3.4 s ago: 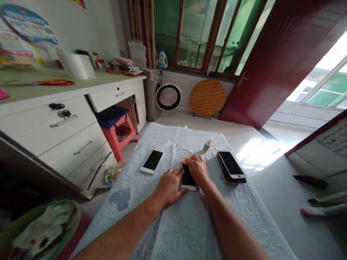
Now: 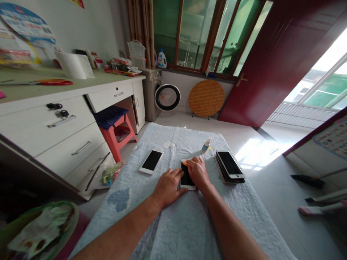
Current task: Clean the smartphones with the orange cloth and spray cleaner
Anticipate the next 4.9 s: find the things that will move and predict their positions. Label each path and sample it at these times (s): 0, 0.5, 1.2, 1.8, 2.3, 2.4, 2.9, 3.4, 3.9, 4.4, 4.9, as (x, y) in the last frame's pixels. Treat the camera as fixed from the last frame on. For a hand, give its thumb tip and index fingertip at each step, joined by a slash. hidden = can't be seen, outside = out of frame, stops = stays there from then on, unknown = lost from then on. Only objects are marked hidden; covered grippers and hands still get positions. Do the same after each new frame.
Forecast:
orange cloth: (185, 163) (183, 164) (180, 168) (180, 168) (180, 168) (180, 168) (180, 168) (182, 169) (191, 163) (190, 180) (193, 163)
right hand: (189, 164)/(185, 165) (187, 166)/(182, 166) (185, 169)/(180, 170) (185, 169)/(180, 169) (185, 169)/(180, 169) (185, 169)/(180, 169) (185, 169)/(180, 169) (185, 170)/(182, 173) (194, 164)/(191, 165) (191, 180)/(193, 183) (195, 163)/(194, 165)

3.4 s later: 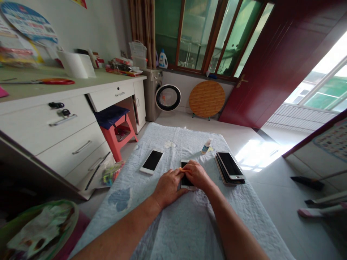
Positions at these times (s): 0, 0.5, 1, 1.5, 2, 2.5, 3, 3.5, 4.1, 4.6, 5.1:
orange cloth: (182, 170) (191, 164) (191, 180) (193, 163) (191, 166) (192, 171) (190, 158) (180, 161) (180, 166) (185, 161) (183, 165)
left hand: (190, 192)/(188, 175) (189, 191)/(186, 178) (190, 191)/(185, 177) (189, 191)/(186, 178) (189, 191)/(186, 177) (189, 192)/(185, 175) (189, 191)/(185, 178) (190, 191)/(186, 177) (189, 191)/(185, 176) (190, 191)/(185, 176) (190, 190)/(184, 165)
right hand: (186, 171)/(182, 173) (195, 164)/(191, 166) (192, 181)/(194, 183) (195, 164)/(195, 166) (192, 166)/(193, 170) (193, 171)/(195, 174) (191, 159)/(190, 159) (181, 160)/(179, 162) (181, 166)/(179, 169) (189, 162)/(183, 162) (184, 166)/(181, 169)

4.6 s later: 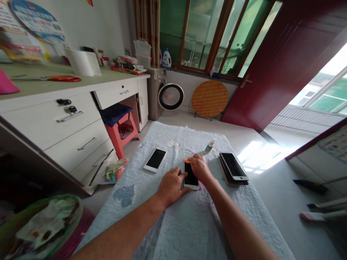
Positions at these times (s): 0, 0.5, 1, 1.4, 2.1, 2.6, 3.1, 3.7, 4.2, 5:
orange cloth: (188, 160) (186, 164) (184, 180) (187, 180) (188, 179) (190, 183) (185, 181) (185, 186) (185, 191) (186, 186)
left hand: (193, 190)/(188, 175) (193, 190)/(187, 164) (188, 187)/(186, 163) (190, 189)/(188, 171) (189, 189)/(189, 171) (190, 188)/(188, 171) (182, 177)/(188, 170) (181, 177)/(189, 170) (181, 178)/(188, 172) (185, 183)/(188, 171)
right hand: (192, 162)/(186, 162) (187, 166)/(184, 168) (183, 182)/(182, 184) (189, 178)/(185, 182) (189, 178)/(185, 181) (193, 182)/(189, 183) (187, 179)/(184, 182) (183, 184)/(182, 187) (184, 190)/(183, 191) (189, 187)/(188, 186)

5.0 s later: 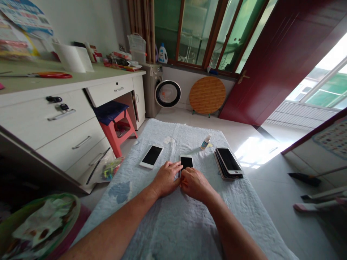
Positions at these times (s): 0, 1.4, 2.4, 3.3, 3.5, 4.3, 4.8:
orange cloth: (182, 181) (193, 173) (193, 176) (203, 162) (202, 163) (195, 167) (197, 169)
left hand: (181, 178)/(184, 167) (186, 185)/(184, 167) (187, 184)/(184, 167) (186, 183)/(183, 166) (186, 183)/(184, 165) (187, 185)/(184, 167) (189, 186)/(185, 166)
right hand: (184, 182)/(184, 181) (195, 174)/(193, 175) (195, 176)/(195, 177) (205, 162)/(203, 163) (205, 163)/(203, 163) (196, 166)/(193, 165) (196, 163)/(195, 162)

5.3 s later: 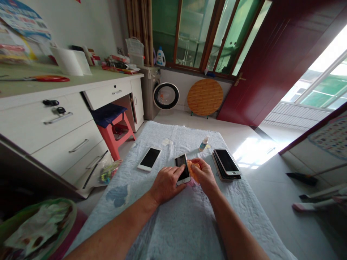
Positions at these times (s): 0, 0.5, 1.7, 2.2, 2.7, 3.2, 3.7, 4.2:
orange cloth: (192, 169) (188, 173) (189, 172) (188, 172) (187, 167) (184, 175) (185, 171) (182, 158)
left hand: (189, 184)/(186, 167) (180, 179)/(184, 162) (183, 184)/(182, 168) stops
right hand: (191, 165)/(190, 163) (186, 169)/(186, 166) (186, 170)/(186, 170) (187, 170)/(185, 170) (190, 167)/(186, 167) (185, 177)/(183, 178) (186, 171)/(183, 174) (184, 156)/(181, 159)

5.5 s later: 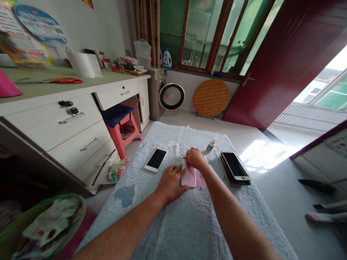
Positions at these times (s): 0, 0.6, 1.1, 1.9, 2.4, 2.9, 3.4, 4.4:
orange cloth: (186, 157) (183, 160) (190, 157) (192, 177) (191, 178) (189, 161) (186, 169) (184, 169)
right hand: (187, 156)/(187, 158) (182, 155)/(182, 157) (193, 156)/(191, 157) (193, 176)/(193, 178) (193, 177)/(193, 180) (191, 159)/(190, 162) (188, 169)/(185, 172) (186, 170)/(184, 174)

